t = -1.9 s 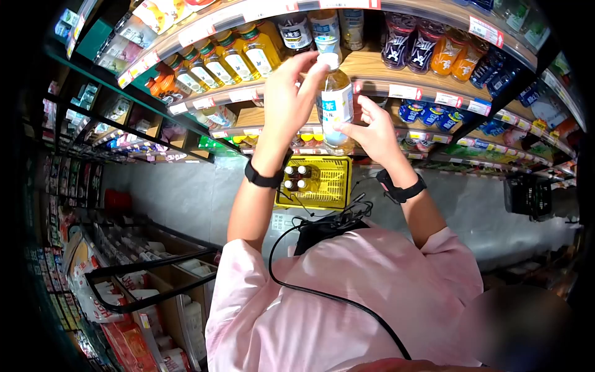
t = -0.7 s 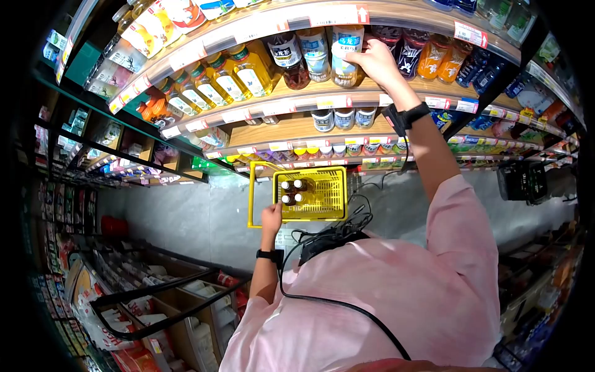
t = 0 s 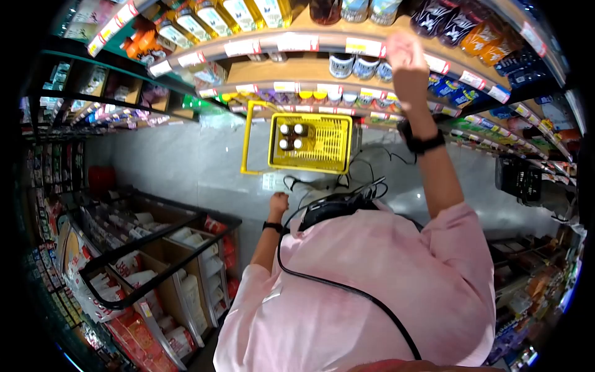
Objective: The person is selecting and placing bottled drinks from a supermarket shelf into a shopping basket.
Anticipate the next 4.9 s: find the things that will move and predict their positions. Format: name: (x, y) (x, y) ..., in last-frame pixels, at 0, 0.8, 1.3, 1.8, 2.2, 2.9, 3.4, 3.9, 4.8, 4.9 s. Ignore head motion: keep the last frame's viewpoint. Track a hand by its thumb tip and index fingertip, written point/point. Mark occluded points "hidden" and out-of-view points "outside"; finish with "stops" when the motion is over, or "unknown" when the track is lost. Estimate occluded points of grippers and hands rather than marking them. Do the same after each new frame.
large yellow tea bottle with green neck: (298, 144) (295, 139) (291, 150) (275, 157) (266, 171) (261, 165) (226, 163) (214, 168) (220, 121) (221, 106)
left hand: (286, 192)/(287, 194) (301, 144)/(298, 135) (297, 153)/(299, 148) (252, 129)/(247, 120) (241, 83)/(245, 94) (236, 86)/(239, 103) (196, 79)/(211, 93) (199, 142)/(196, 129) (213, 121)/(205, 112) (214, 109)/(206, 102)
right hand: (387, 50)/(395, 38) (389, 239)/(388, 240) (392, 215)/(392, 214) (299, 165)/(294, 116) (284, 175)/(273, 136) (282, 176)/(272, 149) (237, 173)/(240, 146) (226, 183)/(228, 153) (257, 153)/(266, 135) (264, 158)/(273, 142)

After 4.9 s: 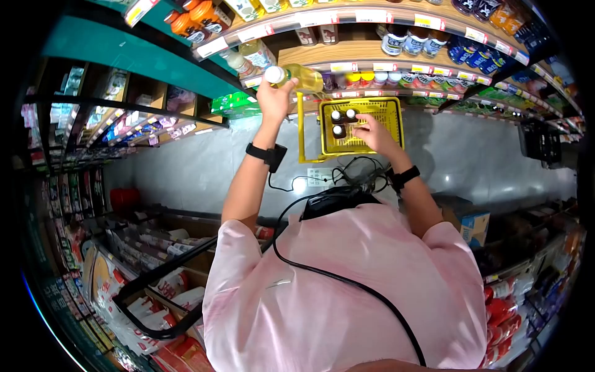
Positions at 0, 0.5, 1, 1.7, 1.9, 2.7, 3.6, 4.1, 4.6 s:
large yellow tea bottle with green neck: (297, 78) (285, 52) (285, 50) (284, 53) (283, 54) (287, 56) (280, 51) stops
left hand: (296, 78)/(284, 71) (289, 43)/(274, 42) (284, 32)/(268, 24) (280, 32)/(268, 25) (277, 31)/(263, 26) (278, 35)/(266, 30) (307, 178)/(304, 186) (300, 215)/(303, 215) (304, 225)/(305, 227)
right hand: (353, 129)/(356, 113) (360, 144)/(360, 139) (367, 142)/(367, 138) (377, 157)/(376, 152) (383, 159)/(382, 155) (382, 159)/(381, 156) (380, 152)/(378, 156) (361, 136)/(361, 134) (347, 112)/(350, 116)

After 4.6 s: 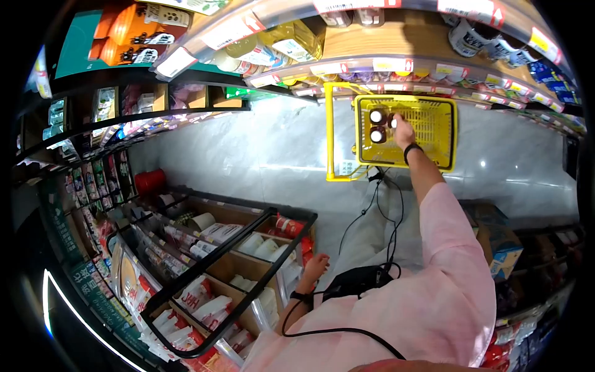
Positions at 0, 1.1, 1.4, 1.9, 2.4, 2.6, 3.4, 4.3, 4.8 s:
large red tea bottle with horse label: (394, 122) (345, 295) (368, 241) (366, 251) (422, 72) (404, 35) (324, 35) stops
large red tea bottle with horse label: (377, 117) (377, 117) (377, 117) (377, 117) (377, 117) (377, 117) (377, 117) (377, 114) (391, 125)
left hand: (329, 255)/(331, 254) (345, 284)/(366, 239) (368, 261)/(375, 218) (360, 258)/(369, 216) (288, 214)/(295, 205) (279, 215)/(285, 210) (301, 222)/(304, 216) (326, 256)/(327, 254) (309, 232)/(307, 226)
right hand: (394, 115)/(396, 119) (360, 330)/(381, 238) (384, 246)/(402, 204) (365, 283)/(372, 239) (439, 75)/(448, 70) (411, 34)/(434, 28) (332, 24)/(344, 17) (380, 121)/(378, 108) (390, 135)/(399, 122)

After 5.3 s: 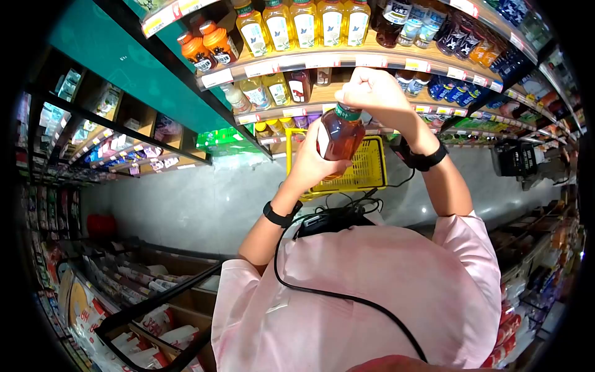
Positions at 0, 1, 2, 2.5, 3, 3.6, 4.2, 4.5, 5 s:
large red tea bottle with horse label: (340, 134) (337, 145) (328, 84) (324, 85) stops
large red tea bottle with horse label: (324, 170) (324, 170) (324, 170) (324, 170) (324, 170) (323, 170) (328, 168) (344, 160) (346, 162)
left hand: (350, 163)/(330, 115) (332, 169)/(318, 139) (274, 227)/(277, 229) (270, 228)/(279, 230) (277, 246)/(282, 250) (284, 271)/(287, 275) (271, 246)/(267, 246) (320, 172)/(311, 143) (338, 180)/(347, 154)
right hand: (340, 93)/(353, 95) (339, 142)/(344, 130) (326, 81)/(329, 80) (322, 80)/(324, 74) (335, 107)/(344, 92) (321, 172)/(322, 162) (331, 170)/(327, 159) (353, 154)/(345, 138) (365, 121)/(362, 110)

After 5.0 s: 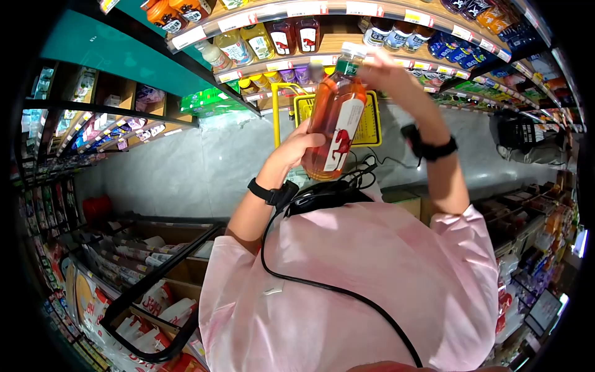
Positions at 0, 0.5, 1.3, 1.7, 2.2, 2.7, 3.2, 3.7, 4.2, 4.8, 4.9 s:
large red tea bottle with horse label: (335, 119) (352, 90) (339, 36) (339, 32) (342, 34) stops
left hand: (326, 140)/(336, 110) (307, 107)/(299, 101) (253, 187)/(254, 186) (255, 184)/(256, 185) (267, 165)/(266, 160) (271, 168)/(271, 165) (282, 193)/(283, 199) (359, 130)/(357, 138) (353, 175)/(354, 184) (354, 171)/(353, 165) (352, 166)/(352, 168)
right hand: (357, 72)/(353, 60) (354, 84)/(365, 70) (344, 20)/(350, 23) (338, 23)/(342, 24) (341, 25)/(350, 30) (342, 31)/(348, 26) (385, 179)/(388, 174) (420, 174)/(419, 173) (445, 128)/(441, 129) (424, 145)/(422, 149) (423, 142)/(421, 145)

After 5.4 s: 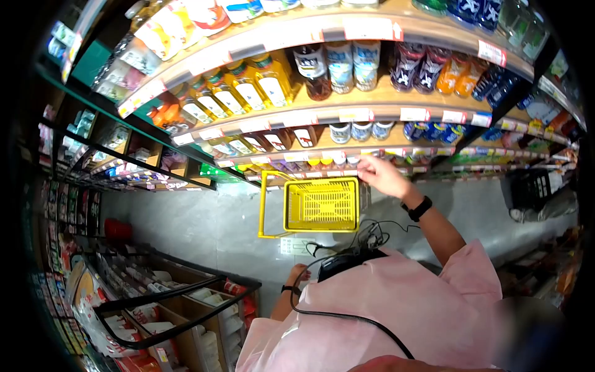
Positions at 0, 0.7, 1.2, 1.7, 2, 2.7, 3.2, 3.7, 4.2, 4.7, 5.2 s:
yellow juice bottle with fruit label: (152, 33) (152, 33) (152, 33) (152, 32) (151, 40) (207, 217) (263, 216) (305, 206) (302, 196) (290, 202) (290, 202)
left hand: (307, 263)/(308, 264) (308, 259)/(310, 265) (298, 262)/(295, 258) (273, 272)/(274, 271) (269, 288)/(268, 284) (183, 228)/(221, 209) (248, 230)/(258, 214) (260, 266)/(260, 265) (267, 295)/(269, 296) (256, 274)/(257, 276) (166, 116)/(165, 104)
right hand: (361, 172)/(356, 158) (359, 7)/outside (209, 42)/(231, 46) (133, 13)/outside (123, 33)/(131, 23) (176, 208)/(179, 182) (257, 195)/(264, 183) (303, 207)/(313, 204) (297, 196)/(306, 190) (293, 222)/(295, 224) (343, 244)/(347, 241)

